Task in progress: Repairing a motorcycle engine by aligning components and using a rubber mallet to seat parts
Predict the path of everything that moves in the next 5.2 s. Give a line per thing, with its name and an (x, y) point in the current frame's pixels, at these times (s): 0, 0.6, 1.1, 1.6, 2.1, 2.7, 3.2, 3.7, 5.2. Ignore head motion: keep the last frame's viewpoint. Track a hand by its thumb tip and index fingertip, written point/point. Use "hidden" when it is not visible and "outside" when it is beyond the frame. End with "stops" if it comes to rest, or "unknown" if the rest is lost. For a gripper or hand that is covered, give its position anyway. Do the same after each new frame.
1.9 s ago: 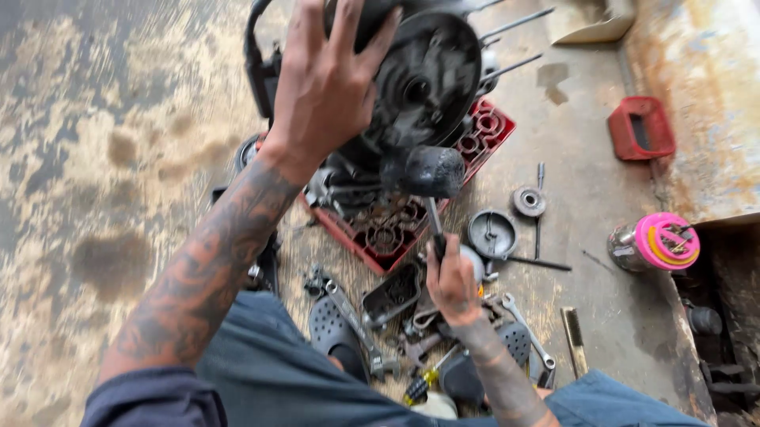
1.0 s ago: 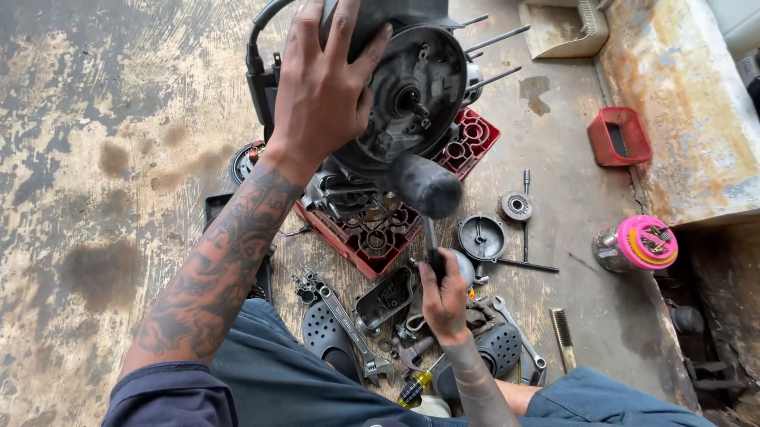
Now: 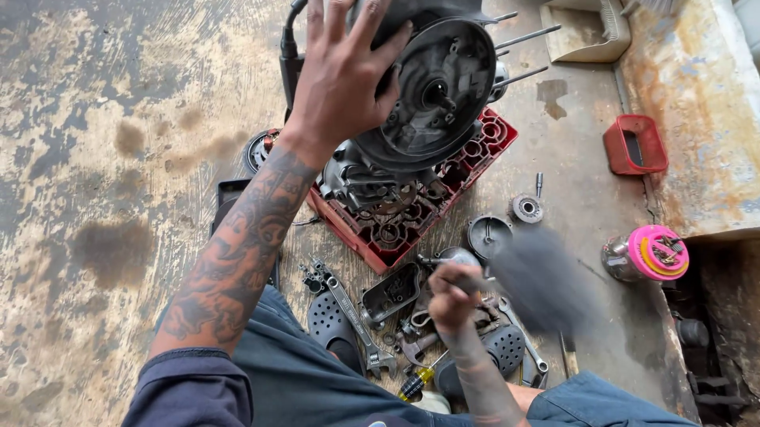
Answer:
black rubber mallet: (540, 282) (442, 181) (447, 184) (426, 192) (433, 182) (527, 38) (437, 196) (410, 185) (436, 155)
grey scooter engine crankcase: (413, 102) (417, 100) (403, 111) (408, 105) (407, 99) (399, 101) (409, 112) (402, 86) (388, 75)
left hand: (389, 69)/(406, 28) (392, 68)/(408, 27) (379, 68)/(398, 23) (381, 70)/(398, 30) (381, 66)/(398, 21) (377, 66)/(395, 30) (385, 70)/(403, 28) (375, 69)/(389, 22) (344, 181)/(273, 118)
right hand: (446, 279)/(437, 274) (428, 257)/(422, 258) (430, 257)/(422, 248) (417, 267)/(412, 268) (415, 259)/(410, 264) (491, 167)/(477, 185) (427, 266)/(420, 265) (405, 260)/(414, 250) (418, 231)/(415, 244)

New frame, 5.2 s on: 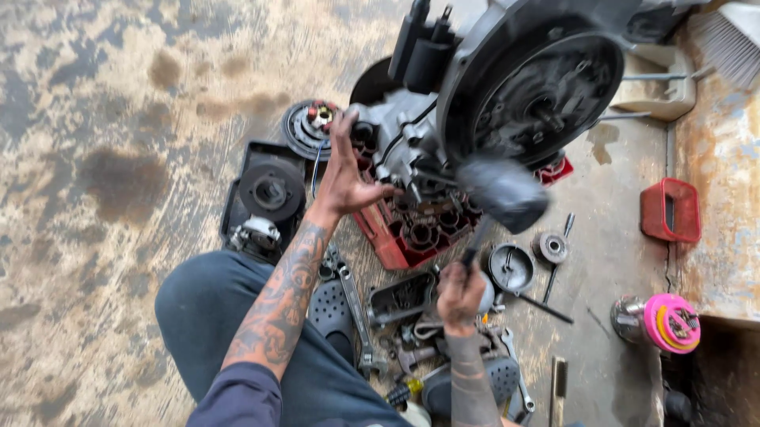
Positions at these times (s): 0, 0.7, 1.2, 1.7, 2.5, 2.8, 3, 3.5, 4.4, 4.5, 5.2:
black rubber mallet: (501, 197) (714, 362) (568, 236) (532, 185) (673, 397) (518, 208) (658, 229) (656, 193) (425, 271) (420, 248) (524, 313)
grey scooter engine crankcase: (499, 107) (503, 106) (497, 117) (507, 93) (504, 109) (491, 105) (493, 101) (494, 123) (500, 117) (500, 122) (499, 125)
left hand: (409, 196)/(358, 108) (408, 196)/(362, 110) (409, 200)/(363, 113) (399, 196)/(358, 115) (401, 190)/(361, 108) (404, 185)/(359, 97) (402, 198)/(358, 112) (400, 206)/(359, 123) (398, 195)/(360, 119) (397, 196)/(361, 121) (396, 208)/(359, 126)
right hand: (459, 267)/(449, 277) (552, 332)/(524, 312) (493, 291)/(479, 283) (467, 271)/(453, 279) (629, 390)/(592, 342) (459, 264)/(440, 277) (533, 282)/(498, 282) (542, 259)/(523, 267) (485, 283)/(498, 279) (497, 273)/(507, 260) (511, 337)/(506, 343)

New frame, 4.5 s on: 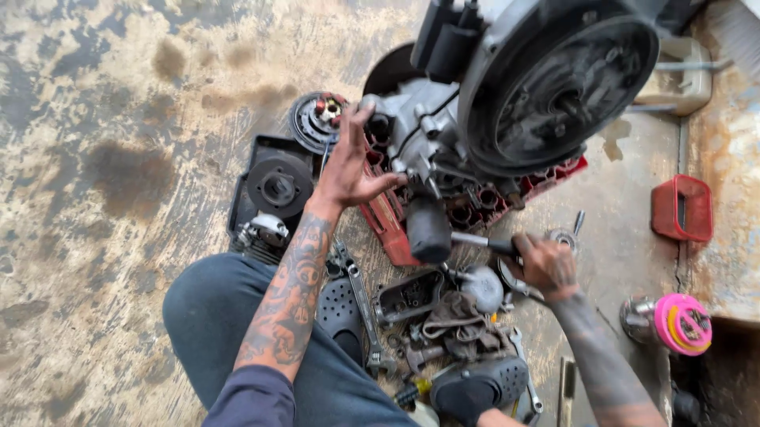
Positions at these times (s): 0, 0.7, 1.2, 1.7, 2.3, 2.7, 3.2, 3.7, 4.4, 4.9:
black rubber mallet: (430, 230) (534, 295) (585, 273) (510, 229) (526, 259) (613, 323) (601, 345) (586, 360) stops
grey scooter engine crankcase: (522, 100) (521, 103) (514, 102) (508, 90) (506, 100) (449, 65) (428, 62) (439, 113) (484, 132) (480, 130)
left hand: (412, 176)/(377, 98) (411, 189)/(376, 103) (419, 192)/(372, 94) (419, 184)/(371, 92) (406, 185)/(396, 111) (359, 89)/(346, 73) (361, 87)/(351, 62) (352, 139)/(328, 107) (399, 101)/(400, 97) (376, 111)/(371, 101)
right hand: (505, 256)/(517, 243) (520, 318)/(514, 324) (515, 298)/(492, 308) (470, 275)/(455, 283) (480, 295)/(470, 299) (568, 360)/(570, 375) (578, 310)/(592, 323) (592, 113)/(582, 101) (618, 140)/(612, 136) (605, 175)/(603, 171)

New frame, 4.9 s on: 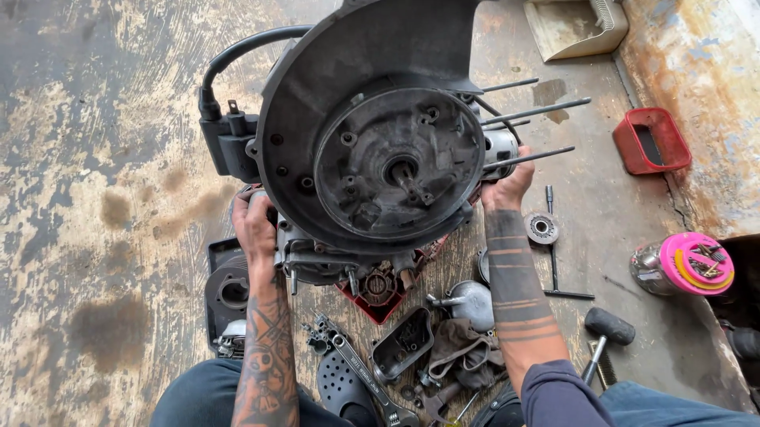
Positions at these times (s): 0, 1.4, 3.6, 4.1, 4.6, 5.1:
black rubber mallet: (608, 329) (608, 329) (660, 327) (667, 338) (686, 310) (440, 271)
grey scooter engine crankcase: (374, 166) (370, 150) hidden hidden hidden (350, 222)
right hand: (517, 147)/(513, 145) (495, 131)/(482, 125) (603, 338)/(596, 349) (600, 337)/(591, 345) (609, 333)/(616, 315) (434, 326)/(436, 329)

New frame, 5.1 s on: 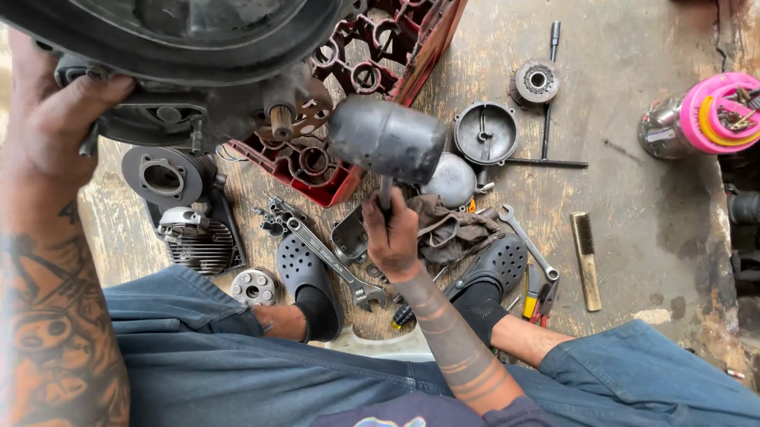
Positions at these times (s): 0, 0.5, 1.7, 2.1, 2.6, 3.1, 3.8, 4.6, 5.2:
black rubber mallet: (386, 142) (382, 123) (395, 50) (389, 57) (376, 58) (540, 167) (532, 220) (320, 125) (289, 151)
grey scooter engine crankcase: (196, 53) (185, 29) (174, 4) outside (187, 5) (213, 20) (229, 34) (226, 25) (225, 35)
left hand: (128, 78)/(119, 38) (128, 82)/(119, 45) (115, 95)/(91, 19) (127, 99)/(93, 5) (137, 97)/(100, 36) (156, 94)/(117, 46) (169, 95)/(123, 41) (168, 96)/(115, 46) (163, 94)/(101, 30)
right hand: (365, 207)/(368, 211) (369, 190)/(363, 189) (389, 137)/(396, 142) (387, 143)/(393, 144) (403, 167)/(402, 166) (441, 174)/(436, 177) (456, 171)/(445, 171) (417, 156)/(413, 157) (432, 156)/(430, 161)

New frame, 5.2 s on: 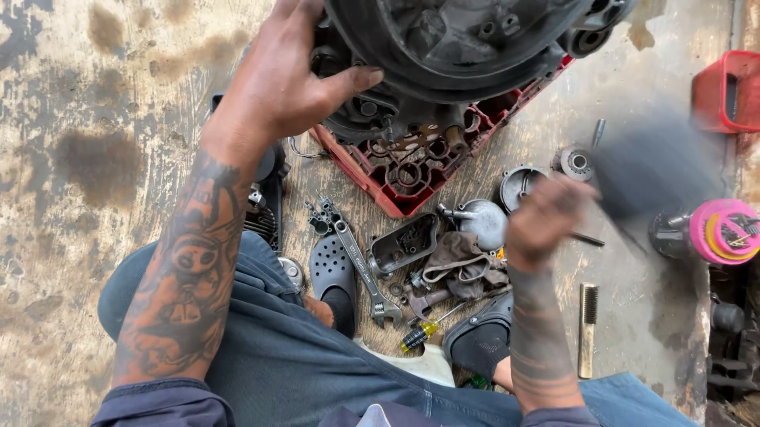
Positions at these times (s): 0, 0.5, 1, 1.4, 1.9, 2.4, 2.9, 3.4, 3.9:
black rubber mallet: (653, 172) (551, 101) (593, 259) (403, 273) (380, 190) (477, 209) (401, 28) (424, 36) (438, 33)
grey scooter engine crankcase: (451, 50) (441, 36) outside outside outside outside outside outside outside
left hand: (375, 75)/(353, 9) (364, 85)/(342, 4) (335, 96)/outside (344, 88)/(311, 22) (336, 88)/(308, 35) (340, 94)/outside (340, 87)/(308, 13) (333, 73)/(313, 17) (324, 71)/(309, 31)
right hand: (564, 197)/(555, 200) (503, 164)/(506, 175) (486, 258)/(475, 246) (439, 222)/(448, 225) (444, 211)/(451, 205) (499, 253)/(494, 244) (498, 86)/(516, 70) (506, 66)/(538, 53) (504, 89)/(522, 68)

